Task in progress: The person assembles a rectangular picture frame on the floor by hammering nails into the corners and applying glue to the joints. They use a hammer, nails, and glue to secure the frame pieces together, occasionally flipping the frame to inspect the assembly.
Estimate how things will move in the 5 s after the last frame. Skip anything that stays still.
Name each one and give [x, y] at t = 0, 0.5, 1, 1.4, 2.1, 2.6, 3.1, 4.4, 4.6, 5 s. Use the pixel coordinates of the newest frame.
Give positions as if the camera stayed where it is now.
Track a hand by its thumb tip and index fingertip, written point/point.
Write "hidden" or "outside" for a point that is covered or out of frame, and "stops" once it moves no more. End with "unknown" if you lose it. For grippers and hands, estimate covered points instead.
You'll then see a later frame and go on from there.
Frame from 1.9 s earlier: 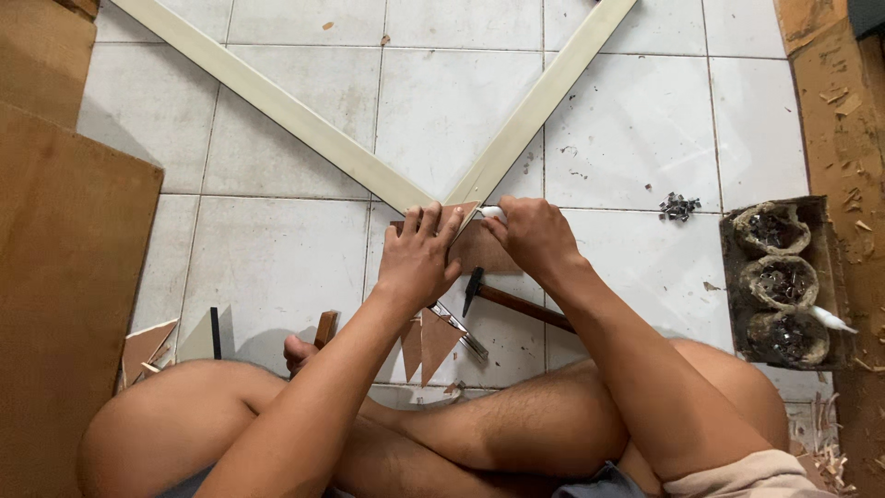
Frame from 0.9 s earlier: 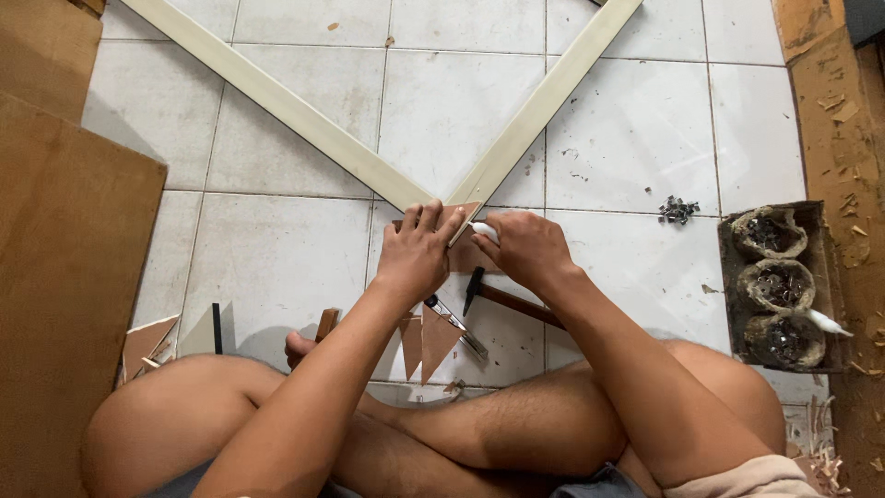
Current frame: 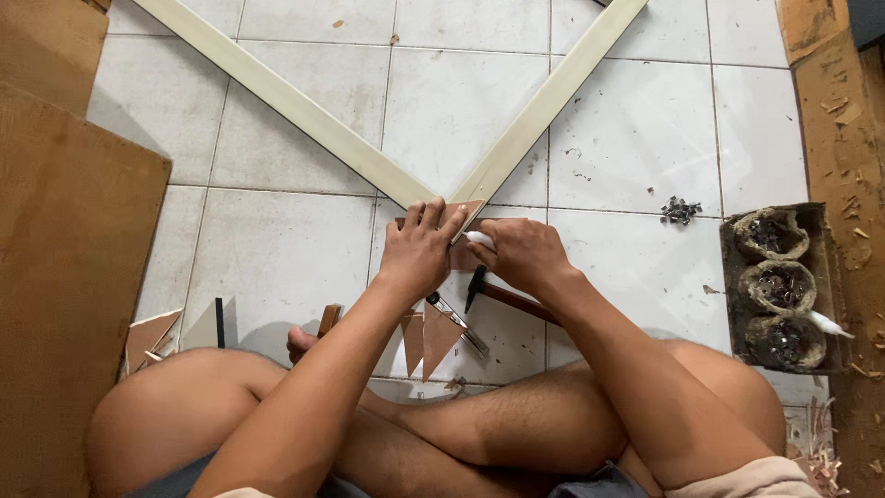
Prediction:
small white glue bottle: [480, 239] [513, 204] [546, 177] [501, 211] [431, 231] [425, 226] [438, 234] [580, 192] stops
left hand: [443, 250]/[464, 211] [445, 248]/[463, 212] [423, 201]/[457, 207] [427, 209]/[463, 211] stops
right hand: [476, 245]/[491, 245] [501, 201]/[511, 211] [535, 172]/[528, 192] [488, 218]/[493, 226] [425, 236]/[445, 239] [418, 229]/[437, 239] [436, 240]/[454, 249] [569, 196]/[579, 197] [572, 204]/[587, 198] [467, 249]/[460, 215]

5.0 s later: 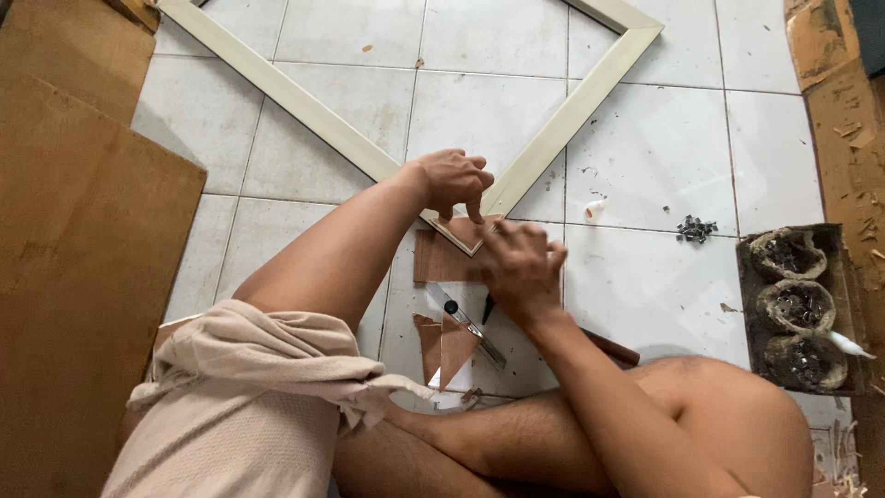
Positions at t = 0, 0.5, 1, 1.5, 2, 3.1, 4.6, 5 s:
small white glue bottle: [593, 210] [593, 210] [593, 210] [593, 210] [593, 210] [593, 210] [479, 202] [473, 203]
left hand: [441, 225]/[478, 223] [439, 231]/[454, 222] [452, 248]/[457, 237] [440, 262]/[460, 233] [403, 244]/[405, 215] [445, 211]/[433, 227] [498, 304]/[468, 228] [498, 306]/[467, 231]
right hand: [483, 259]/[477, 226] [472, 258]/[474, 236] [486, 254]/[477, 233] [493, 250]/[481, 238] [489, 245]/[478, 235] [624, 195]/[617, 208] [482, 205]/[472, 197] [478, 208]/[470, 198]

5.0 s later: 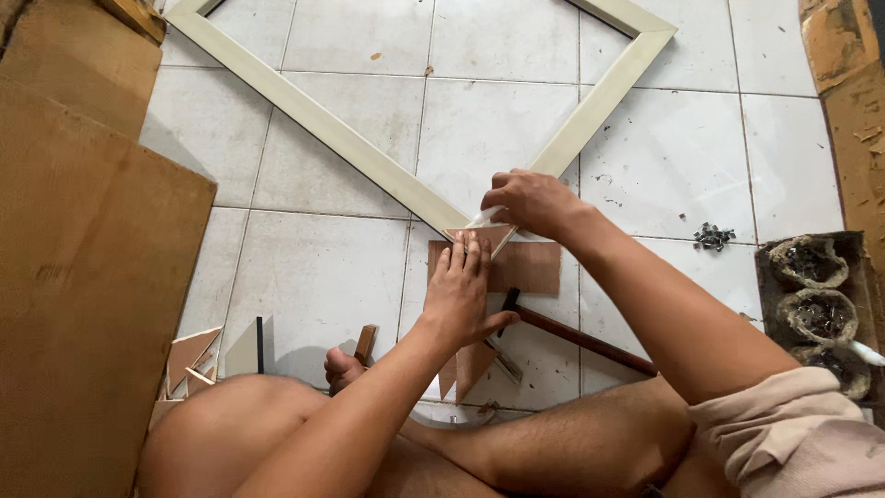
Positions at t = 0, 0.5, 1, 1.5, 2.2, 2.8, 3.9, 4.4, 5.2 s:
small white glue bottle: [489, 214] [494, 213] [522, 211] [519, 213] [592, 219] [613, 234] [616, 229] [641, 260] [641, 260]
left hand: [519, 321]/[486, 244] [520, 323]/[485, 244] [512, 304]/[497, 241] [517, 307]/[496, 242] [514, 303]/[496, 241] [456, 254]/[464, 229] [460, 240]/[442, 257] [459, 276]/[462, 249] outside
right hand: [495, 221]/[487, 211] [503, 218]/[494, 211] [525, 214]/[518, 207] [523, 217]/[515, 211] [580, 232]/[591, 214] [597, 257]/[608, 240] [593, 240]/[609, 209] [652, 270]/[701, 226] [607, 344]/[610, 358]

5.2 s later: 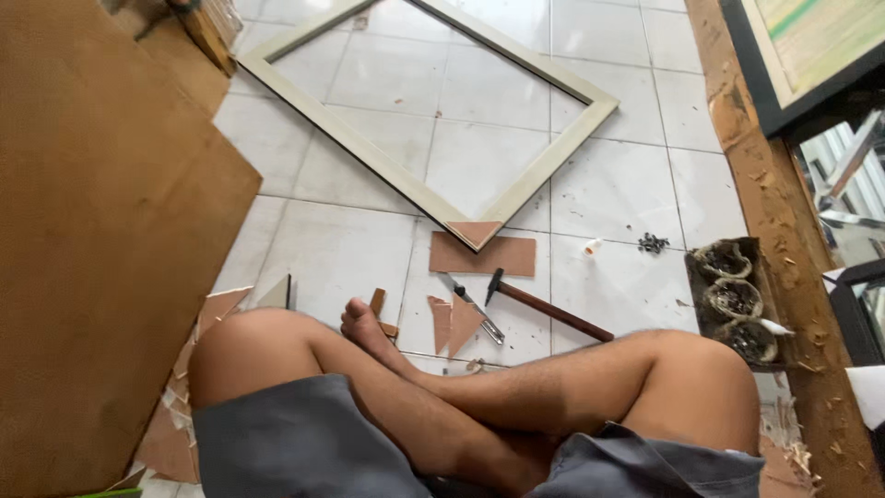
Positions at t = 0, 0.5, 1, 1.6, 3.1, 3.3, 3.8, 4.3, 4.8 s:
cream and black picture frame: [426, 102] [426, 102] [426, 102] [426, 102] [452, 83] [476, 71] [530, 46] [536, 72] [530, 78]
left hand: [437, 305]/[443, 313] [352, 236]/[355, 242] [442, 227]/[440, 241] [457, 149]/[458, 156] [455, 193]/[466, 148] [422, 189]/[442, 137] [351, 103]/[375, 90] [357, 100]/[362, 92] [322, 110]/[316, 107]
right hand: [560, 242]/[563, 253] [581, 244]/[584, 256] [630, 176]/[641, 197] [591, 157]/[566, 156] [647, 43]/[650, 60] [665, 53]/[661, 55] [654, 109]/[662, 110] [650, 161]/[650, 164] [654, 174]/[651, 177]

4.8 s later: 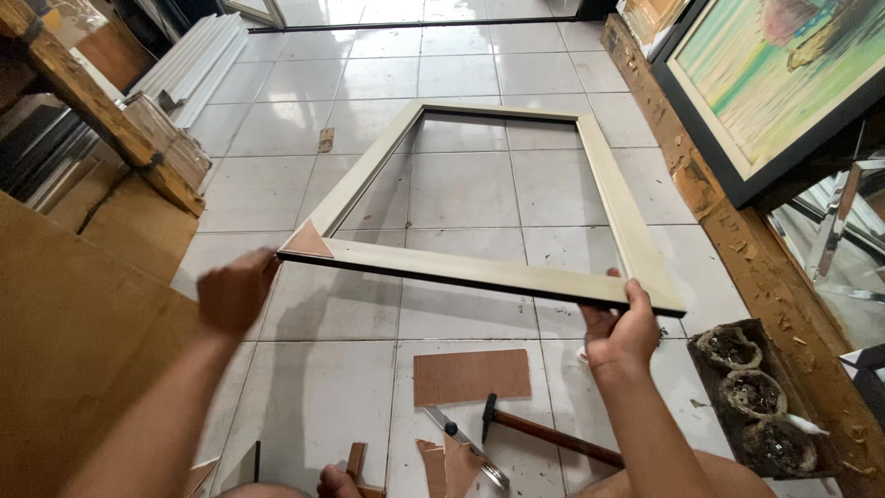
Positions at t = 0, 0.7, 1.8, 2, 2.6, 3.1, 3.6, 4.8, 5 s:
cream and black picture frame: [487, 196] [530, 134] [401, 79] [405, 144] [437, 208] [437, 208] [430, 209] [517, 75] [524, 118]
left hand: [277, 262]/[271, 259] [429, 222]/[436, 197] [441, 212]/[434, 199] [428, 252]/[423, 241] [419, 302]/[420, 300] [406, 303]/[411, 299] [422, 299]/[400, 284] [380, 243]/[388, 202] [374, 234]/[388, 200]
right hand: [629, 283]/[628, 282] [698, 139]/[697, 153] [528, 231]/[513, 245] [529, 262]/[539, 264] [515, 290]/[533, 286] [453, 430]/[431, 395] [509, 311]/[509, 290] outside outside

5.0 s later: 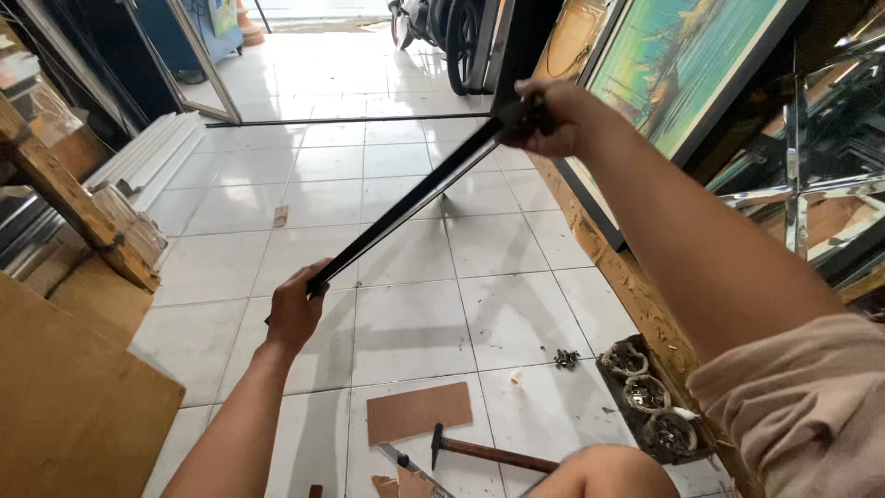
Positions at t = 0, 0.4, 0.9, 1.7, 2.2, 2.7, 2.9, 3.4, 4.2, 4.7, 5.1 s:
cream and black picture frame: [429, 194] [437, 208] [371, 246] [366, 275] [375, 288] [369, 287] [366, 288] [363, 286] [379, 274] stops
rectangular brown plywood piece: [419, 412] [419, 412] [419, 412] [419, 412] [419, 412] [404, 423] [430, 417] [427, 413] [412, 417] stops
left hand: [321, 287]/[331, 259] [306, 262]/[283, 247] [312, 309]/[293, 306] [341, 366]/[333, 366] [343, 389]/[326, 396] [340, 395]/[316, 389] [384, 423]/[403, 387] [377, 424]/[393, 397] [505, 397]/[524, 378] [561, 427]/[566, 411] [562, 440]/[565, 426]
right hand: [517, 86]/[514, 105] [520, 167]/[513, 174] [467, 247]/[449, 245] [438, 378]/[442, 384] [423, 401]/[434, 407] [420, 408]/[433, 414] [449, 425]/[441, 387] [454, 413]/[436, 385] [575, 343]/[574, 335] [570, 352]/[565, 344] [562, 353]/[558, 349]

